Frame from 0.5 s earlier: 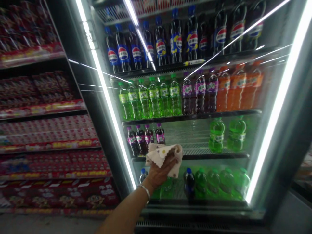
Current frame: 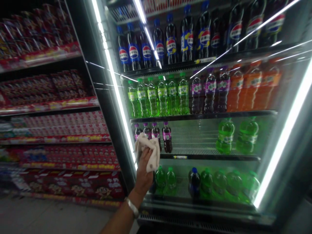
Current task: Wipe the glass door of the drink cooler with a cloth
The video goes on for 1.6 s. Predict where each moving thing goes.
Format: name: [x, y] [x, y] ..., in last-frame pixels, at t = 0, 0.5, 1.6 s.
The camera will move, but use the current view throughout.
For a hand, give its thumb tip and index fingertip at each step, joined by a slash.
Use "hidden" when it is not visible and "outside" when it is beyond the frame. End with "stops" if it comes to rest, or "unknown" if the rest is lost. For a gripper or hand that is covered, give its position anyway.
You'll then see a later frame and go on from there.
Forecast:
cream polka-dot cloth: [148, 150] [170, 197] outside
left hand: [152, 163]/[151, 151] [159, 179]/[165, 178] [169, 206]/[161, 183]

